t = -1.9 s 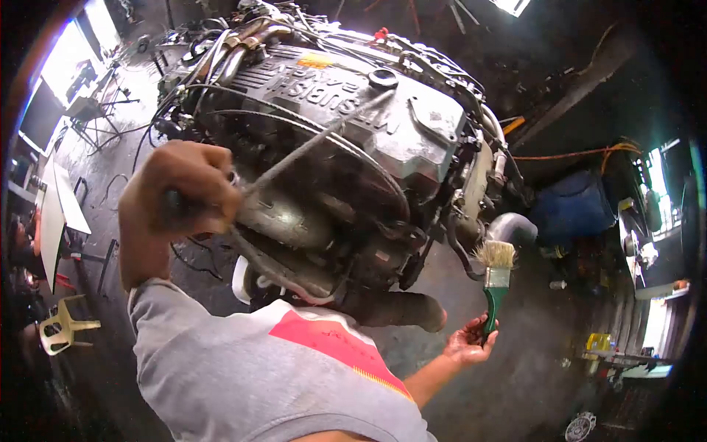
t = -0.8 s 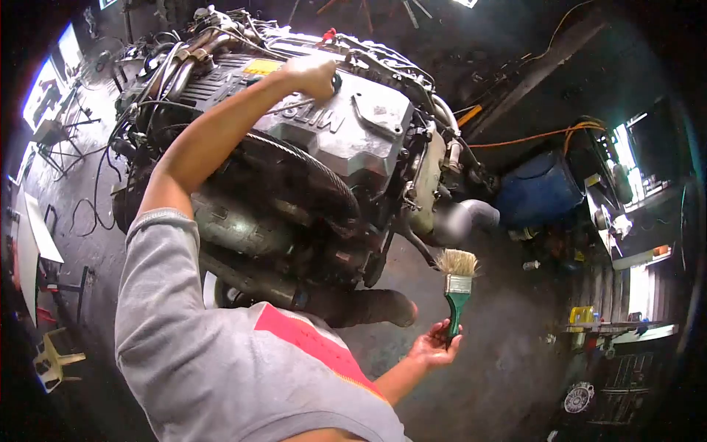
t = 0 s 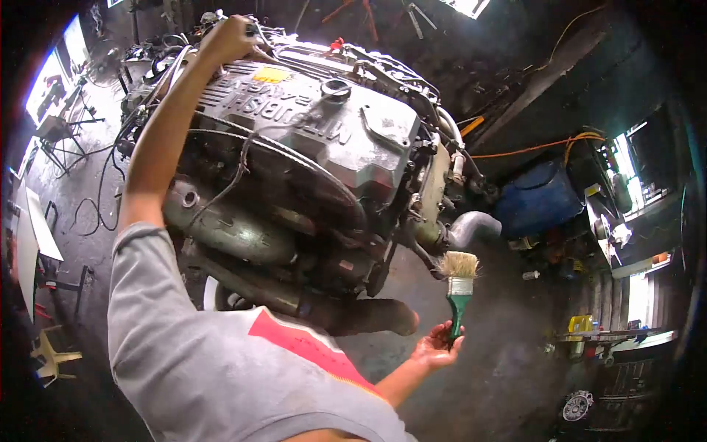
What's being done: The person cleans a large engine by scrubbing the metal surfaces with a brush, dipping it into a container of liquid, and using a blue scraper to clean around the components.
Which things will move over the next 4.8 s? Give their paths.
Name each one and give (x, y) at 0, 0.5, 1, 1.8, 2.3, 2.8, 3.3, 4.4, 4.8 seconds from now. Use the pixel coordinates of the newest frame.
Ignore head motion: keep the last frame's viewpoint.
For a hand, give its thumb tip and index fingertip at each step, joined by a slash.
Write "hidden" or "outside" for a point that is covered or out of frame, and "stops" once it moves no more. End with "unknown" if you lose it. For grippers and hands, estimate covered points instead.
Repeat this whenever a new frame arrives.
green-handled paintbrush: (460, 294) (468, 275) (463, 310) (323, 129) (319, 129) (226, 78) (344, 113) (208, 88) (220, 73)
blue scraper: (252, 33) (278, 98) (133, 112) (150, 220) stops
thin black wire: (242, 164) (242, 164) (198, 132) (140, 178) stops
left hand: (266, 34)/(257, 31) (329, 104)/(326, 97) (135, 63)/(136, 55) (163, 213)/(147, 196) (166, 211)/(150, 201) (167, 211)/(151, 201) (168, 211)/(152, 203) (167, 214)/(153, 207) (166, 212)/(153, 211)
right hand: (464, 333)/(463, 322) (469, 329)/(468, 315) (464, 352)/(464, 343) (343, 144)/(339, 133) (341, 147)/(336, 134) (225, 88)/(236, 83) (379, 80)/(378, 84) (220, 92)/(217, 87) (229, 77)/(224, 75)

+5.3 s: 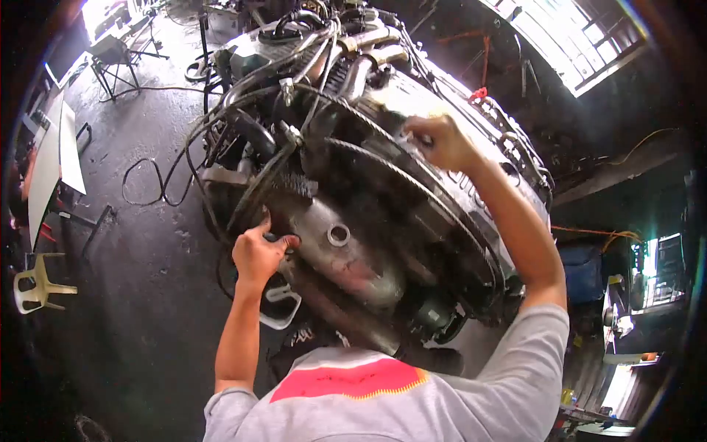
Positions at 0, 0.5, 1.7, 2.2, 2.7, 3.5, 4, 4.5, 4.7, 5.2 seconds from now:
green-handled paintbrush: (395, 122) (429, 105) (485, 205) (541, 225) (561, 244) (563, 289) (568, 281) (553, 309) (566, 294) (576, 279)
blue scraper: (271, 236) (271, 236) (272, 239) (269, 287) (272, 352) (278, 394) (294, 411) (289, 410) (284, 402) (287, 415)
left hand: (297, 238)/(270, 216) (297, 239)/(269, 218) (300, 240)/(276, 221) (295, 281)/(264, 256) (269, 384)/(263, 388) (283, 384)/(270, 385) (297, 396)/(292, 404) (290, 394)/(287, 401) (286, 385)/(277, 392) (288, 399)/(283, 407)
right hand: (423, 125)/(413, 117) (442, 118)/(437, 108) (507, 225)/(505, 213) (555, 241)/(557, 230) (564, 252)/(566, 242) (558, 295)/(564, 293) (561, 287)/(563, 285) (552, 310)/(552, 308) (562, 297)/(562, 294) (616, 258)/(606, 261)

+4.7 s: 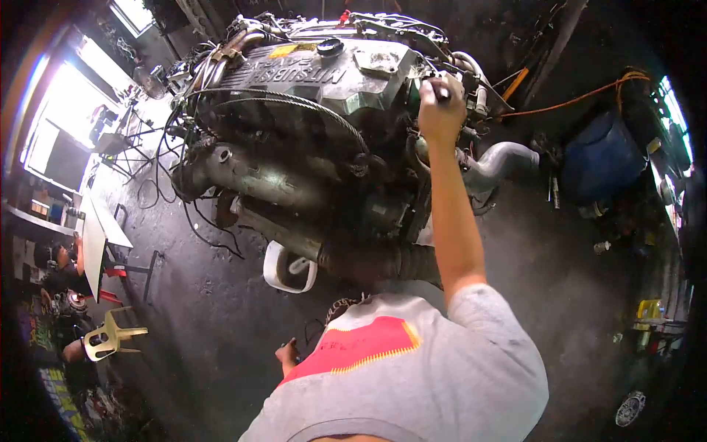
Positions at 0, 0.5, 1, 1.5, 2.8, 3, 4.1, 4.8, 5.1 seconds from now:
green-handled paintbrush: (430, 80) (418, 54) (381, 43) (340, 27) (487, 137) (464, 170) (283, 257) (280, 258) (268, 261)
blue scraper: (295, 355) (296, 367) (288, 360) (279, 384) (282, 379) (282, 379) (295, 392) (303, 402) (294, 401)
left hand: (293, 336)/(288, 346) (294, 350)/(293, 360) (293, 349)/(292, 359) (280, 368)/(281, 379) (287, 366)/(281, 370) (277, 366)/(276, 370) (295, 385)/(297, 389) (306, 393)/(307, 397) (294, 393)/(294, 395)
right hand: (425, 85)/(426, 84) outside/(435, 7) (350, 3)/(361, 14) (315, 24)/(320, 25) (536, 116)/(530, 140) (522, 147)/(511, 166) (283, 255)/(285, 251) (282, 252)/(284, 250) (277, 253)/(279, 252)

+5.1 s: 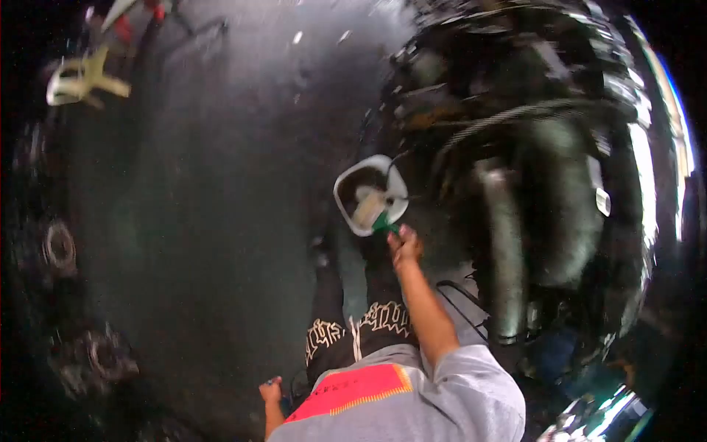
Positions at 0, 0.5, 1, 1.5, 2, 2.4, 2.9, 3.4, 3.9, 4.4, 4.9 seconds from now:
green-handled paintbrush: (380, 219) (566, 363) (650, 351) (671, 294) (673, 275) (675, 245) (678, 217) (679, 245) (675, 235) (663, 205) (674, 225)
blue scraper: (273, 383) (243, 356) (261, 326) (296, 356) (295, 367) (289, 369) (274, 352) (282, 364) (306, 385) (296, 380) (279, 361)
left hand: (278, 375)/(275, 375) (252, 343)/(250, 348) (271, 309)/(268, 316) (303, 329)/(299, 336) (304, 348)/(292, 358) (298, 352)/(287, 363) (279, 339)/(277, 348) (290, 347)/(283, 356) (306, 353)/(301, 363) (298, 362)/(292, 374) (287, 344)/(279, 353)
right hand: (404, 228)/(404, 225) (580, 378)/(579, 368) (648, 364)/(655, 357) (674, 305)/(674, 303) (674, 290)/(675, 285) (679, 256)/(679, 253) (684, 225)/(683, 220) (683, 254)/(684, 247) unknown

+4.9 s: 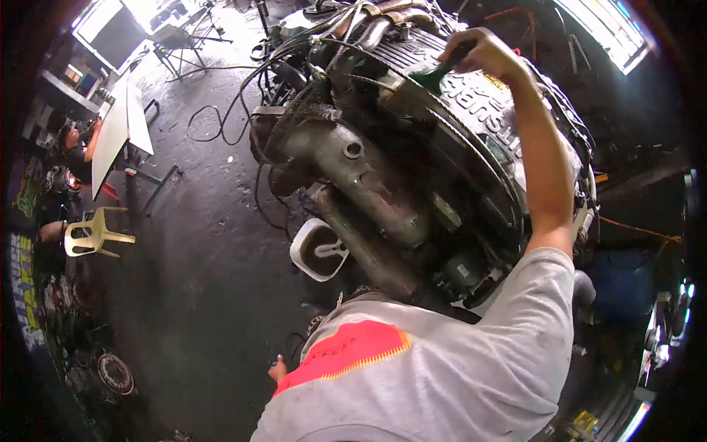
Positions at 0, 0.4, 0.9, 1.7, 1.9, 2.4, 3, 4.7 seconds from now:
green-handled paintbrush: (426, 81) (424, 95) (434, 85) (423, 110) (434, 95) (438, 98) (526, 126) (547, 120)
blue scraper: (278, 367) (278, 361) (276, 367) (279, 358) (280, 361) (272, 360) (266, 341) (266, 350)
left hand: (280, 351)/(279, 362) (266, 334)/(267, 345) (271, 348)/(273, 359) (266, 332)/(269, 344) (269, 337)/(268, 348) (270, 343)/(270, 355) (264, 313)/(263, 323) (265, 333)/(265, 346)
right hand: (458, 68)/(445, 58) (447, 80)/(433, 74) (462, 71)/(446, 59) (450, 93)/(440, 82) (465, 69)/(453, 66) (470, 77)/(453, 75) (542, 117)/(540, 111) (586, 95)/(591, 105)

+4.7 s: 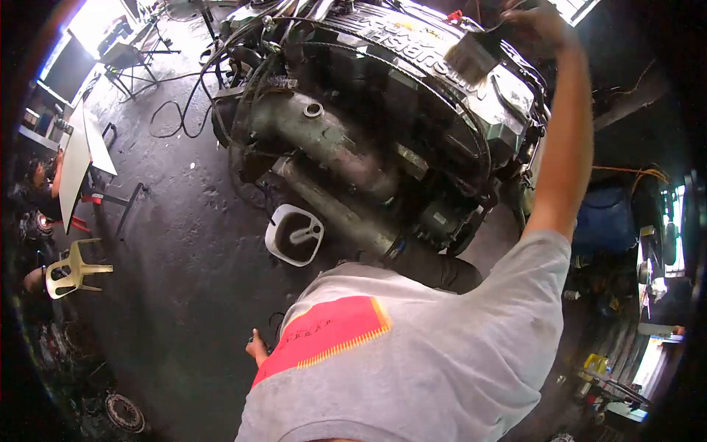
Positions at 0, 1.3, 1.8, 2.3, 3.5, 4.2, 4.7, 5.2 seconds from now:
green-handled paintbrush: (486, 44) (489, 89) (495, 117) (540, 133) (523, 91) (274, 210) (357, 264) (463, 247)
blue scraper: (261, 344) (250, 334) (252, 319) (243, 323) (244, 336) (231, 351) (186, 297) (215, 280)
left hand: (255, 326)/(258, 340) (250, 315)/(254, 325) (251, 298)/(253, 307) (241, 301)/(245, 311) (245, 319)/(247, 330) (221, 330)/(221, 344) (191, 262)/(189, 271) (218, 255)/(218, 263)
right hand: (517, 17)/(523, 25) (509, 61)/(517, 58) (526, 90)/(533, 86) (552, 107)/(557, 99) (556, 88)/(564, 76) (286, 204)/(286, 193) (385, 279)/(394, 281) (481, 281)/(480, 277)

